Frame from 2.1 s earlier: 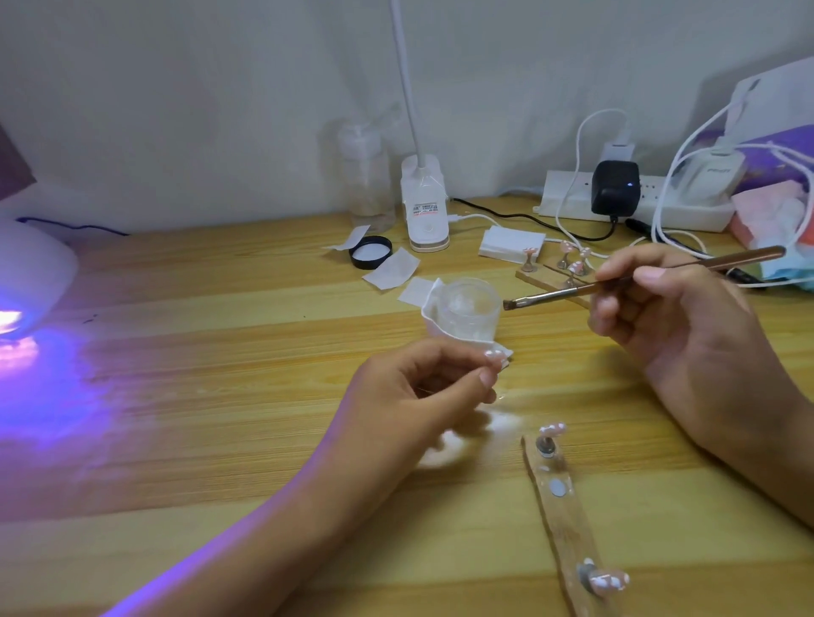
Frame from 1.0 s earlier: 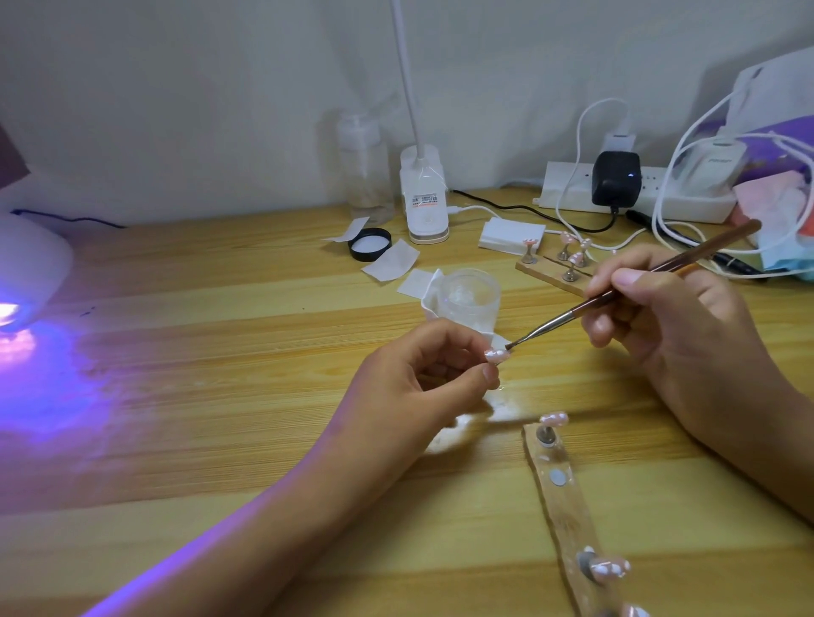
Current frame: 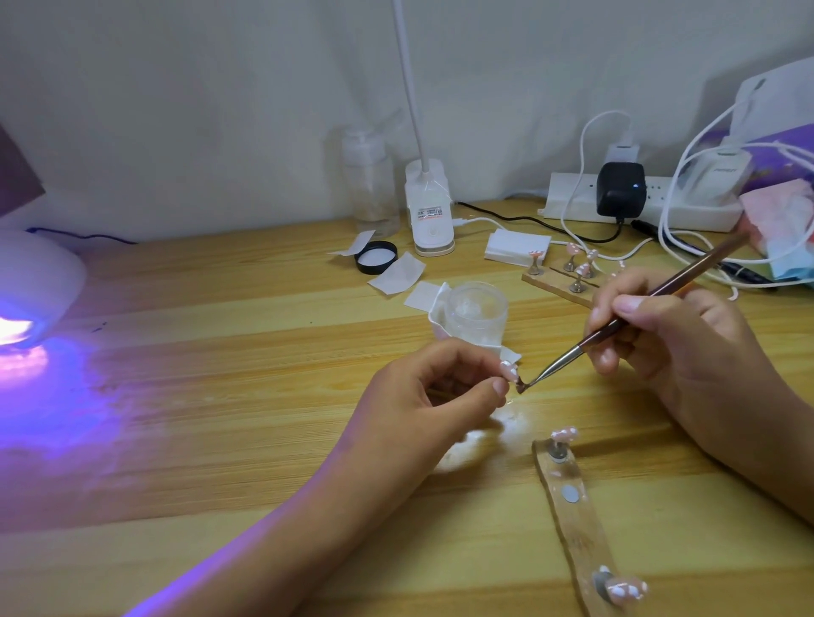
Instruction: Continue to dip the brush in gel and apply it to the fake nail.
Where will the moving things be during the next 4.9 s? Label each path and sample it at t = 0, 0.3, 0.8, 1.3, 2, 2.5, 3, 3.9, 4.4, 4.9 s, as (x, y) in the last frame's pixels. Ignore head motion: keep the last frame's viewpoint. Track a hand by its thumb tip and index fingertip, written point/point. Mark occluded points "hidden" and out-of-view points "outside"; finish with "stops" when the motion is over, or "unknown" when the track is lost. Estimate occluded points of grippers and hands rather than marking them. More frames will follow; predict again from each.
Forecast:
brown-handled nail brush: (633, 313) (650, 294) (644, 305) (647, 295) (632, 305) (639, 289) (621, 293) (622, 293) (624, 294) (617, 292)
pink dotted fake nail on metal stand: (509, 373) (505, 360) (506, 367) (507, 359) (506, 366) (511, 367) (516, 374) (506, 367) (488, 352) (497, 359)
left hand: (507, 382)/(521, 381) (503, 375)/(512, 373) (509, 384)/(504, 387) (504, 373)/(512, 370) (503, 375)/(519, 372) (506, 379)/(514, 371) (511, 385)/(516, 384) (505, 376)/(509, 372) (502, 371)/(493, 361) (509, 381)/(500, 374)
right hand: (608, 304)/(600, 331) (628, 297)/(613, 308) (611, 317)/(600, 322) (628, 299)/(609, 305) (610, 311)/(597, 318) (620, 276)/(598, 299) (614, 270)/(588, 303) (611, 280)/(588, 299) (616, 276)/(581, 293) (604, 274)/(580, 295)

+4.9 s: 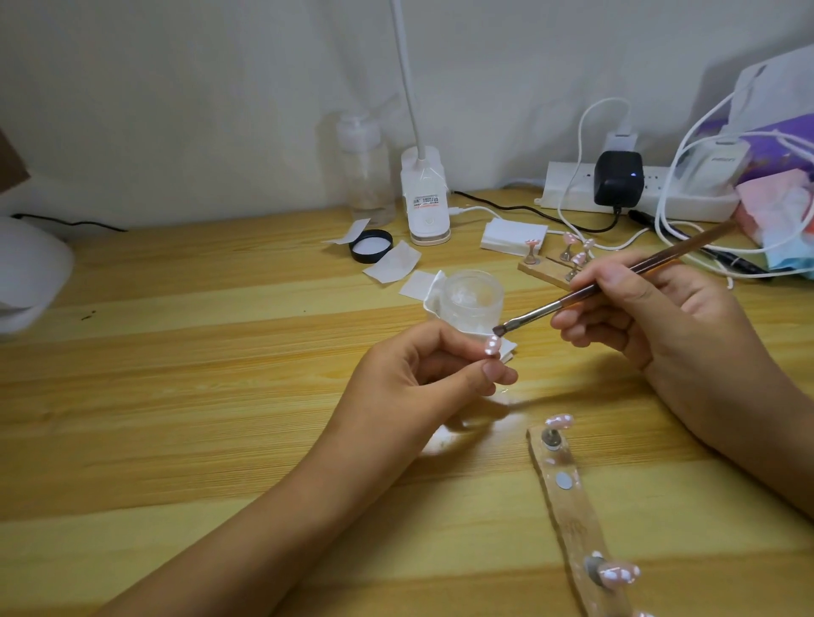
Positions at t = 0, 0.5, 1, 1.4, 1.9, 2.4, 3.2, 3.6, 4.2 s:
brown-handled nail brush: (614, 279) (633, 289) (650, 275) (643, 277) (635, 279) (645, 271) (659, 267) (637, 291) (611, 307)
pink dotted fake nail on metal stand: (492, 346) (492, 347) (571, 433) (567, 463) stops
pink dotted fake nail on metal stand: (613, 572) (613, 572) (613, 572) (613, 572) (616, 574) (568, 390) (420, 276) (462, 308) (473, 306)
translucent gel jar wrapped in tissue: (469, 303) (469, 303) (469, 303) (469, 303) (469, 303) (469, 303) (470, 305) (486, 308) (494, 311)
left hand: (504, 368)/(495, 362) (500, 365)/(494, 365) (574, 422)/(561, 416) (557, 460)/(541, 459) (619, 568)/(607, 555) (572, 441)/(593, 422) (437, 287)/(445, 274) (457, 306)/(483, 290) (473, 322)/(495, 311)
right hand: (601, 260)/(576, 282) (612, 298)/(585, 293) (621, 277)/(600, 274) (618, 276)/(597, 276) (609, 274)/(589, 276) (617, 270)/(590, 271) (614, 267)/(592, 262) (597, 304)/(562, 293) (563, 316)/(538, 307)

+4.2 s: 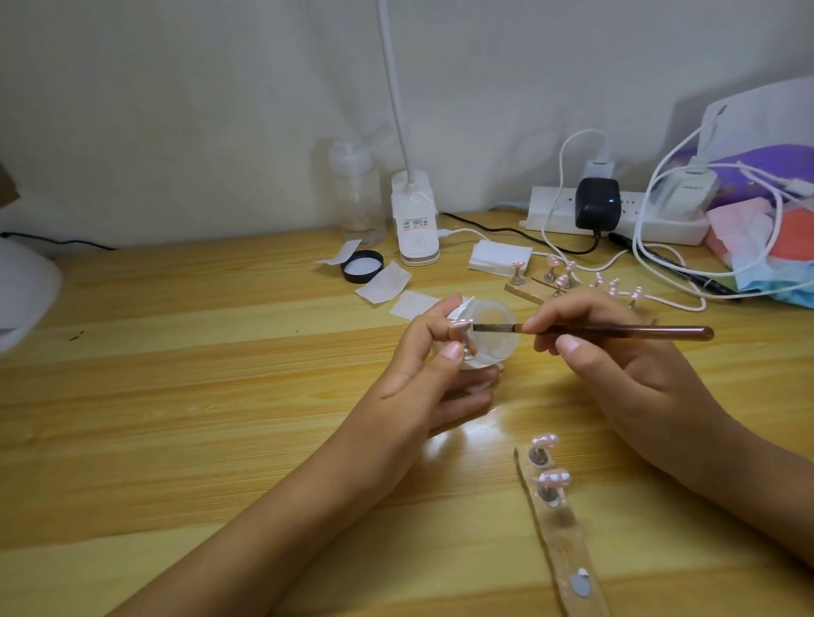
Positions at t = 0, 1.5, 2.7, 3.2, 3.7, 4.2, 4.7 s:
brown-handled nail brush: (591, 331) (625, 329) (632, 304) (635, 311) stops
pink dotted fake nail on metal stand: (462, 329) (427, 318) (492, 371) stops
translucent gel jar wrapped in tissue: (482, 335) (457, 327) stops
left hand: (462, 345)/(482, 334) (433, 321)/(453, 302) (496, 389)/(502, 391) (492, 382)/(499, 384) (490, 382)/(503, 379) (486, 381)/(495, 383) (492, 386)/(491, 389)
right hand: (547, 339)/(524, 330) (581, 335)/(542, 332) (579, 319)/(560, 304) (583, 335)/(562, 328) (607, 326)/(591, 333) (603, 331)/(590, 341) (601, 336)/(589, 339)

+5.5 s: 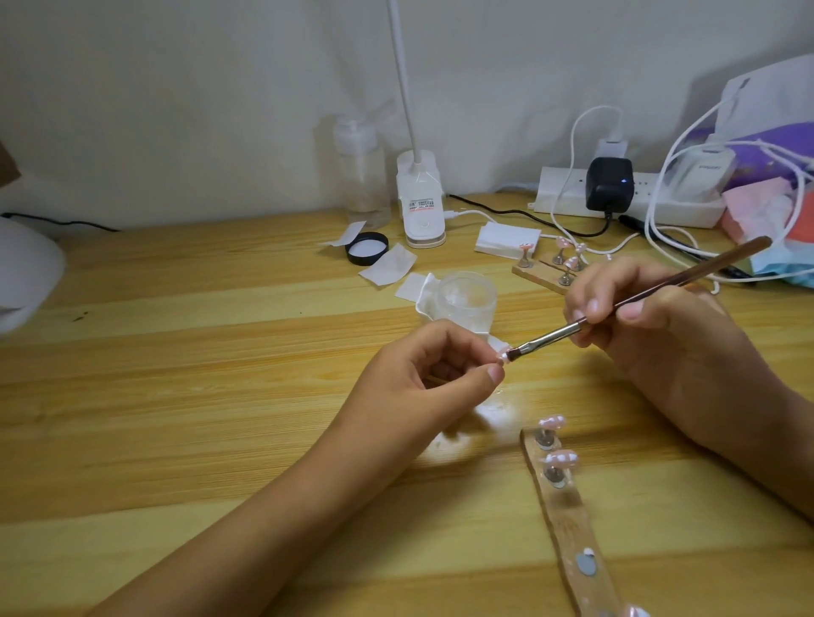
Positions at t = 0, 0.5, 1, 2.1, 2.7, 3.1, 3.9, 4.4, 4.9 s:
brown-handled nail brush: (639, 298) (643, 299) (637, 268) (614, 284) (620, 275) (621, 273) (620, 272) (628, 272) (621, 273)
pink dotted fake nail on metal stand: (504, 356) (504, 357) (499, 349) (514, 371) (511, 359) (509, 357) (517, 368) (517, 364) (514, 360)
right hand: (612, 320)/(597, 327) (605, 327)/(588, 331) (609, 263)/(586, 273) (578, 293)/(578, 297) (589, 284)/(584, 285) (585, 280)/(582, 283) (594, 276)/(587, 280) (602, 276)/(592, 273) (594, 272)/(594, 277)

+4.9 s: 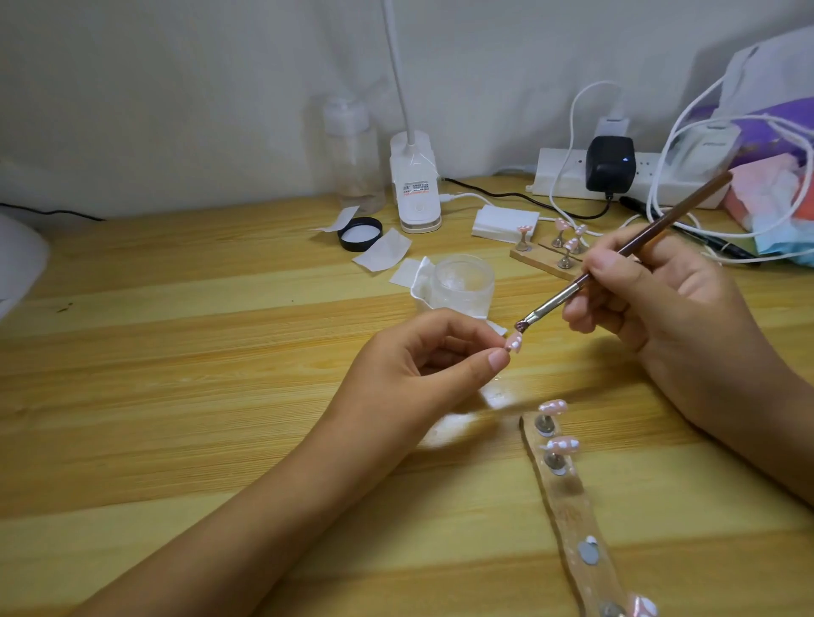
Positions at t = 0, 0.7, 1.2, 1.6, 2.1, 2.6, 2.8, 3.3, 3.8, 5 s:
brown-handled nail brush: (625, 251) (615, 260) (614, 260) (620, 258) (611, 260) (619, 256) (624, 257) (618, 257) (632, 244) (624, 248)
pink dotted fake nail on metal stand: (513, 343) (505, 341) (507, 343) (510, 353) (509, 356) (513, 356) (508, 356) (502, 346) (577, 428) (603, 554)
larger pink dotted fake nail on stand: (639, 607) (639, 607) (639, 607) (639, 607) (639, 607) (639, 607) (639, 607) (639, 607) (639, 607) outside
left hand: (508, 360)/(516, 355) (510, 362)/(512, 357) (509, 361)/(512, 357) (505, 363)/(514, 361) (505, 367)/(513, 368) (504, 372)/(509, 370) (502, 367)/(510, 367) (503, 361)/(506, 359) (598, 423)/(601, 418) (606, 585)/(587, 588)
right hand: (596, 251)/(595, 257) (590, 269)/(585, 270) (596, 264)/(586, 268) (600, 265)/(589, 267) (582, 265)/(580, 271) (590, 264)/(581, 266) (587, 264)/(583, 268) (584, 262)/(579, 264) (602, 239)/(592, 242) (596, 245)/(585, 246)

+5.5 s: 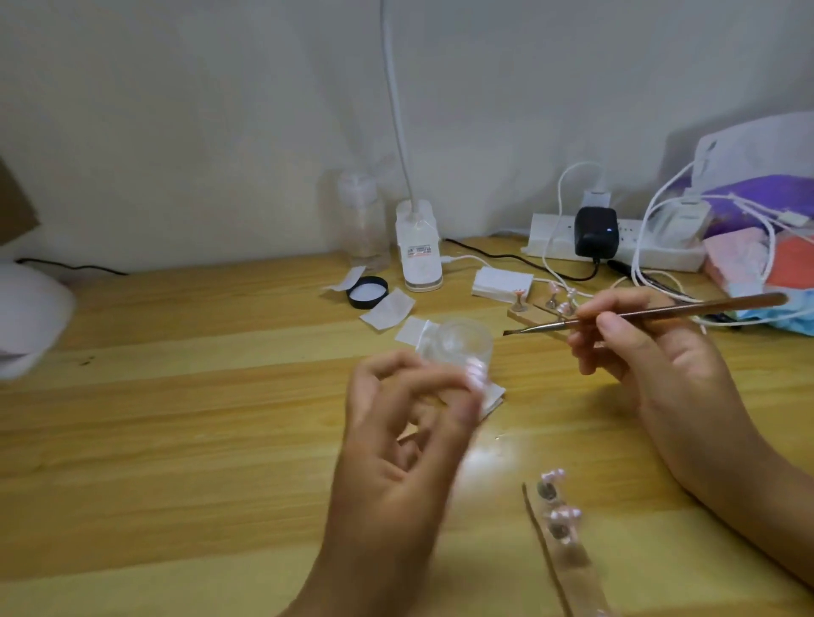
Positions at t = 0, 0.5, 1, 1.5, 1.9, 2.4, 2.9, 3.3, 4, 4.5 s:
brown-handled nail brush: (644, 314) (641, 316) (615, 322) (585, 367) (612, 352) (638, 348) (645, 330) (618, 328) (639, 319) (622, 317)
larger pink dotted fake nail on stand: (474, 375) (404, 344) (420, 334) (454, 356) (428, 339) (421, 334) (420, 333) (419, 333) (431, 345) (492, 389)
translucent gel jar wrapped in tissue: (458, 351) (464, 354) (463, 357) (487, 366) (470, 359) (466, 358) (463, 357) (463, 356) (466, 350) (466, 350)
left hand: (492, 405)/(491, 385) (415, 339)/(434, 345) (433, 342)/(449, 346) (452, 354)/(475, 341) (439, 344)/(463, 343) (437, 341)/(452, 343) (433, 340)/(446, 348) (434, 338)/(448, 338) (447, 345)/(441, 347) (494, 415)/(499, 399)
right hand: (600, 321)/(583, 316) (635, 306)/(579, 316) (605, 329)/(589, 315) (566, 367)/(532, 369) (588, 353)/(571, 369) (627, 354)/(608, 373) (637, 332)/(607, 342) (607, 329)/(589, 322) (628, 324)/(605, 308) (626, 305)/(614, 308)

